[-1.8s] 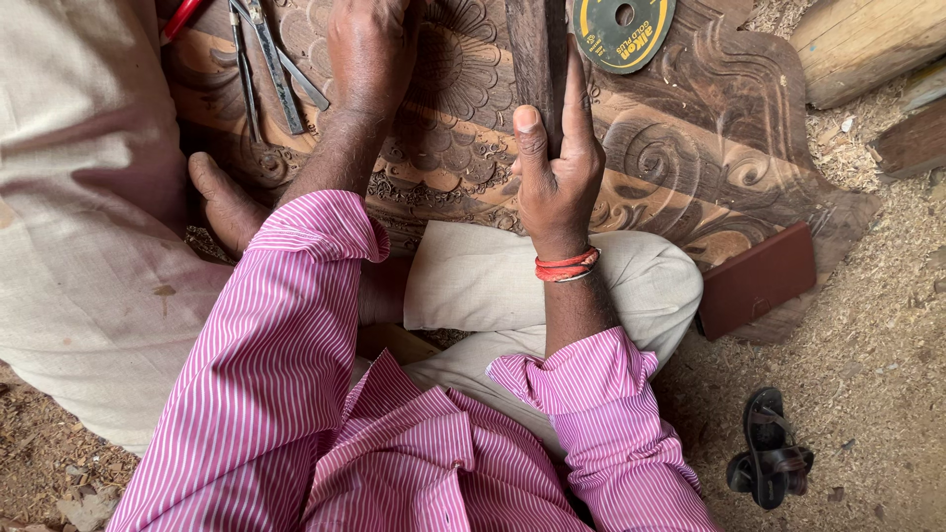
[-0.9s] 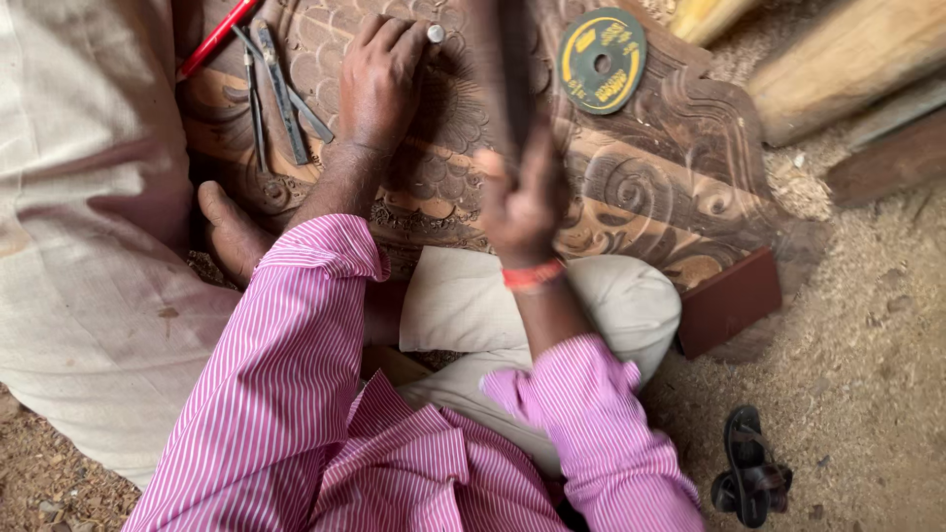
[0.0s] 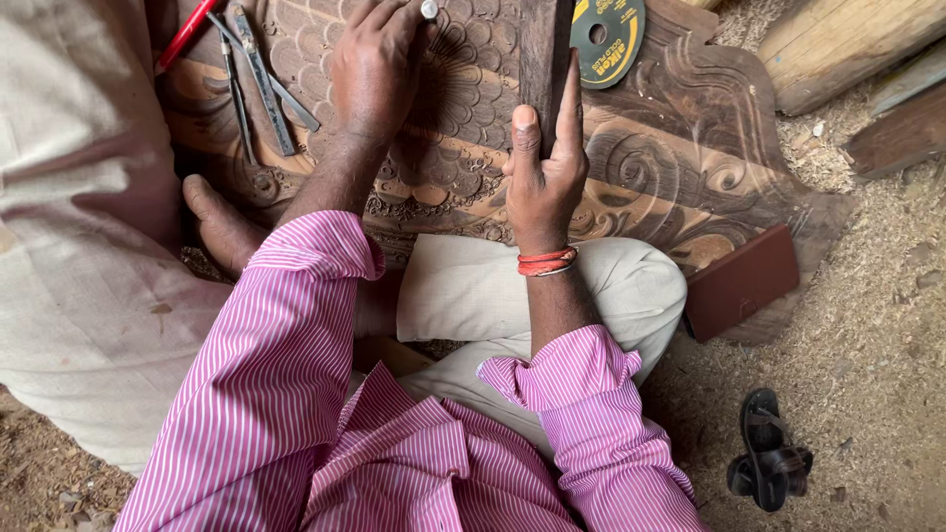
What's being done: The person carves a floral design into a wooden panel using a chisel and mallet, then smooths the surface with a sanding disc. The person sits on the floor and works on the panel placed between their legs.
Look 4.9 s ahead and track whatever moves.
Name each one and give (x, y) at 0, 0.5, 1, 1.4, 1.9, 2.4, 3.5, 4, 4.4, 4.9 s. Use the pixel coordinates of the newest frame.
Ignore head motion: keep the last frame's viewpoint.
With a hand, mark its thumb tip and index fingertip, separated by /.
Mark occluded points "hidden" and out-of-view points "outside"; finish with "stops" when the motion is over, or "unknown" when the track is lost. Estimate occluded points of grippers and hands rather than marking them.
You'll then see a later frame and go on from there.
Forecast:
dark wooden mallet stick: (544, 56) (524, 63) (468, 54) (454, 32) (587, 46) (559, 63) (457, 35) (594, 59) (577, 75) (543, 80)
round-headed steel carving chisel: (429, 10) (433, 14) (436, 20) (437, 4) (439, 14) (446, 23) hidden (449, 25) (458, 40) (462, 42)
left hand: (429, 17)/outside (431, 25)/(424, 8) (413, 31)/outside (419, 30)/outside (436, 18)/outside (442, 31)/(431, 14) (439, 46)/(437, 16) (442, 37)/(436, 23) (449, 45)/(441, 32) (450, 50)/(445, 38)
right hand: (526, 110)/(579, 59) (513, 122)/(570, 68) (467, 119)/(511, 60) (470, 114)/(517, 40) (557, 110)/(604, 67) (537, 110)/(591, 65) (479, 115)/(526, 57) (562, 115)/(565, 92) (557, 113)/(571, 76) (525, 124)/(553, 84)

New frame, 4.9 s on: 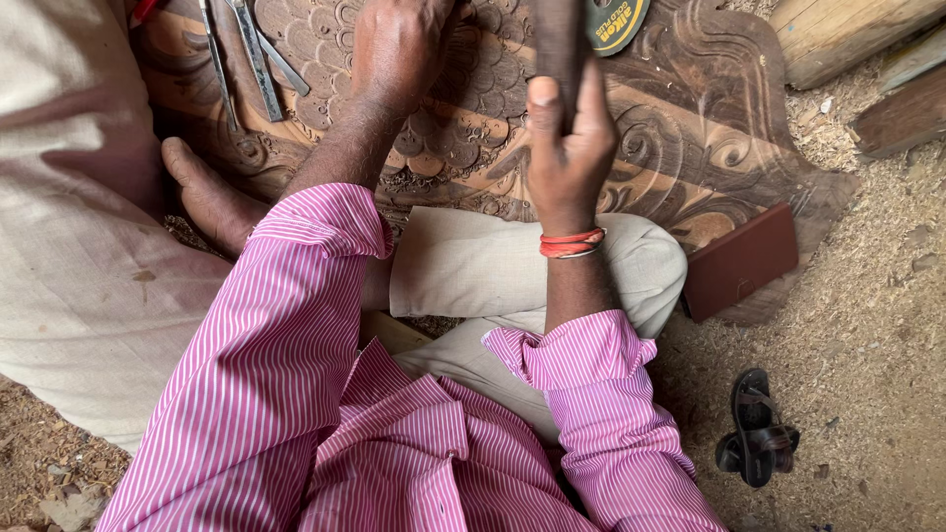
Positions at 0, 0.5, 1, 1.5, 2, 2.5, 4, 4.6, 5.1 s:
dark wooden mallet stick: (559, 37) (570, 27) (616, 29) (641, 20) (600, 52) (593, 59) (611, 50) (571, 75) (524, 73)
round-headed steel carving chisel: outside outside outside (368, 48) hidden hidden (414, 31) (431, 40) (445, 47)
left hand: (455, 4)/outside (452, 12)/outside (462, 7)/outside (393, 62)/(384, 56) (453, 22)/(450, 16) (453, 28)/(449, 24) (422, 50)/(418, 35) (447, 48)/(437, 30) (440, 60)/(435, 36)
right hand: (537, 86)/(568, 42) (536, 91)/(588, 30) (549, 99)/(625, 50) (604, 76)/(674, 37) (571, 79)/(641, 37) (571, 86)/(641, 40) (581, 82)/(651, 38) (549, 93)/(610, 45) (509, 125)/(560, 71)

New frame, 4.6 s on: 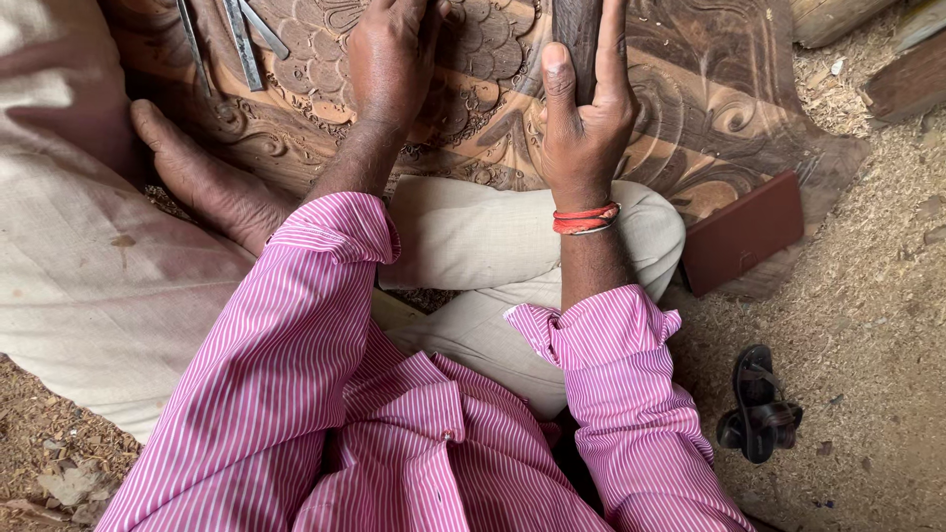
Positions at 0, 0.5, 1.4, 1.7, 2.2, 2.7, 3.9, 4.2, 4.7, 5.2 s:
dark wooden mallet stick: (576, 30) (528, 23) (578, 45) (562, 46) (663, 40) (574, 36) (456, 54) (610, 46) (570, 49) (566, 50)
round-headed steel carving chisel: outside (440, 4) hidden hidden hidden (377, 20) hidden hidden (418, 33) (417, 32)
left hand: (442, 4)/outside (434, 18)/outside (419, 24)/(410, 24) (424, 25)/(411, 16) (423, 33)/(409, 16) (394, 28)/(389, 16) (409, 46)/(402, 28) (413, 48)/(403, 36) (416, 45)/(407, 32) (414, 46)/(405, 18)
right hand: (552, 50)/outside (511, 83)/(569, 18) (553, 55)/(610, 6) (545, 68)/(606, 9) (578, 83)/outside (560, 56)/outside (471, 98)/(518, 40) (534, 96)/(642, 21) (525, 101)/(628, 10) (523, 138)/(649, 39)

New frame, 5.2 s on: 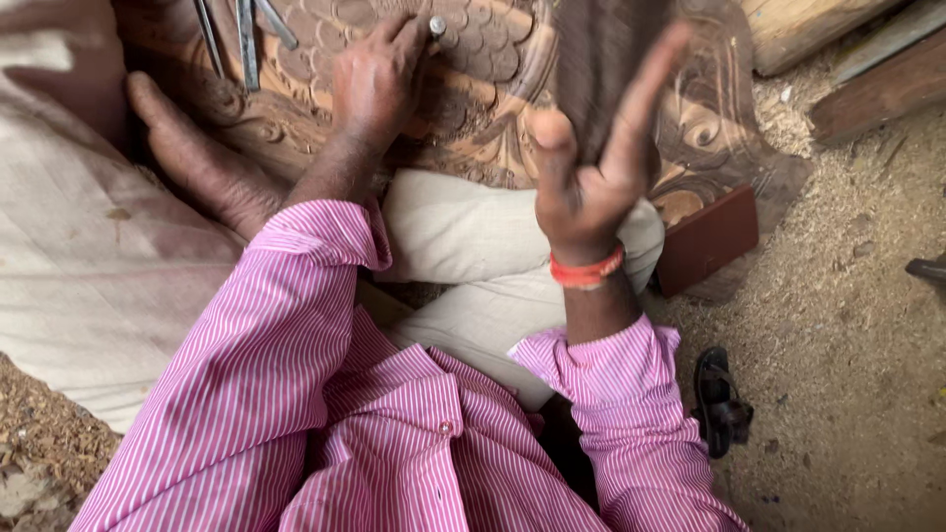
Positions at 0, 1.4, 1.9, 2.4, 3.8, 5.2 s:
dark wooden mallet stick: (606, 52) (579, 59) (536, 67) (651, 55) (547, 59) (540, 53)
round-headed steel carving chisel: (436, 27) hidden (425, 32) (428, 34) (415, 27) hidden
left hand: (431, 40)/(425, 12) (410, 39)/(406, 18) (421, 43)/(409, 28) (412, 55)/(410, 26) (411, 44)/(400, 13) (391, 32)/(378, 10)
right hand: (555, 133)/(683, 49) (557, 84)/(621, 42) (517, 114)/(586, 52) (555, 147)/(659, 95) (528, 97)/(607, 32) (517, 81)/(579, 35)

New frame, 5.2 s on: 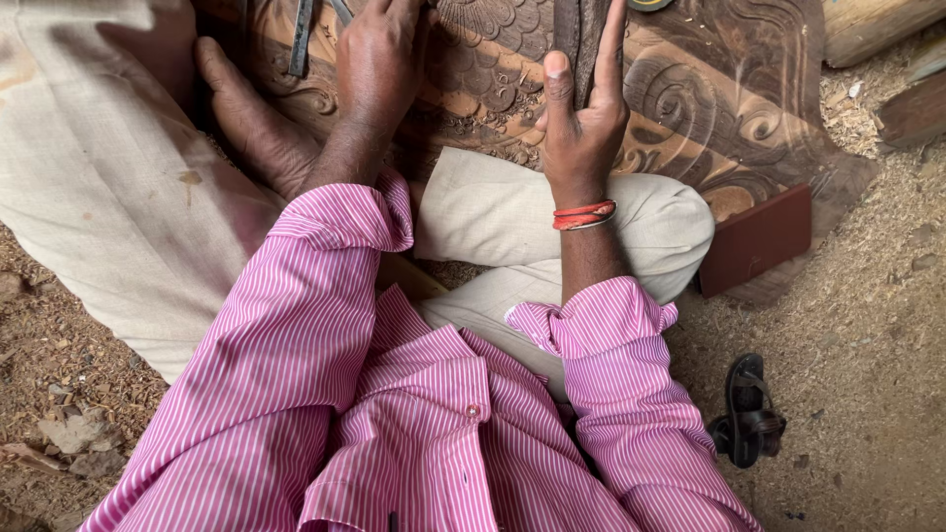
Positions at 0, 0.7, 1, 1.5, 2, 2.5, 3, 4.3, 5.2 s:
dark wooden mallet stick: (579, 33) (574, 34) (578, 30) (591, 29) (549, 35) (453, 26) (462, 5) (534, 16) outside
round-headed steel carving chisel: hidden (438, 5) hidden hidden hidden hidden outside hidden outside
left hand: (426, 9)/outside (428, 23)/outside (401, 8)/outside outside (415, 2)/outside (409, 7)/outside (410, 10)/outside outside outside
right hand: (552, 62)/(624, 13) (518, 90)/(608, 13) (546, 66)/(621, 12) (566, 51)/(635, 10) (526, 82)/(600, 13) (460, 89)/(501, 20) (454, 66)/outside (516, 75)/(585, 12) (535, 51)/outside

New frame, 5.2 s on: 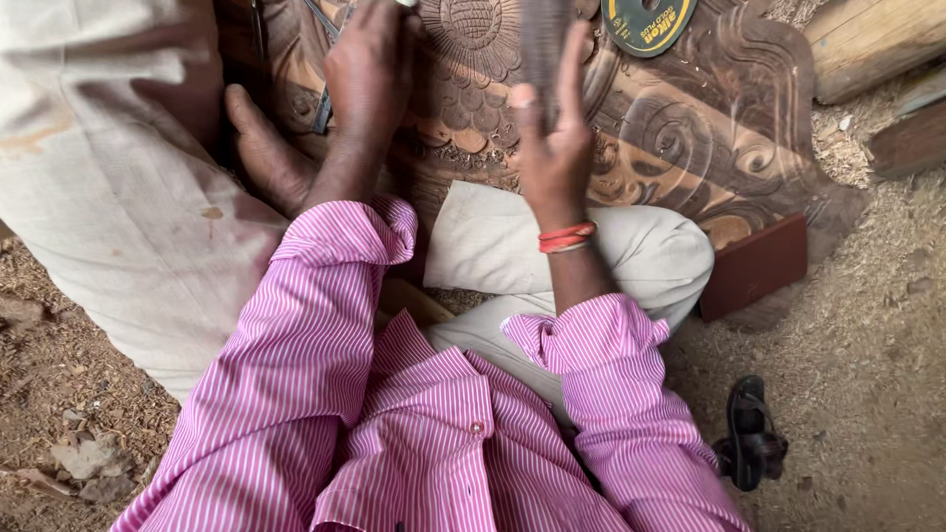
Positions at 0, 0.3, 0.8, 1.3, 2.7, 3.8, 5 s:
dark wooden mallet stick: (544, 41) (603, 45) (549, 49) (604, 42) (776, 47) (743, 67) (772, 52)
round-headed steel carving chisel: (405, 3) hidden hidden hidden outside outside outside
left hand: (412, 22)/(401, 9) (414, 13)/outside (410, 7)/(402, 2) (406, 11)/outside (356, 12)/(338, 17) (359, 15)/(332, 11) (399, 41)/(384, 26)
right hand: (532, 92)/(593, 31) (577, 78)/(642, 35) (527, 98)/(587, 33) (505, 95)/(577, 14) (689, 88)/(712, 82) (629, 108)/(686, 74) (610, 83)/(681, 28)

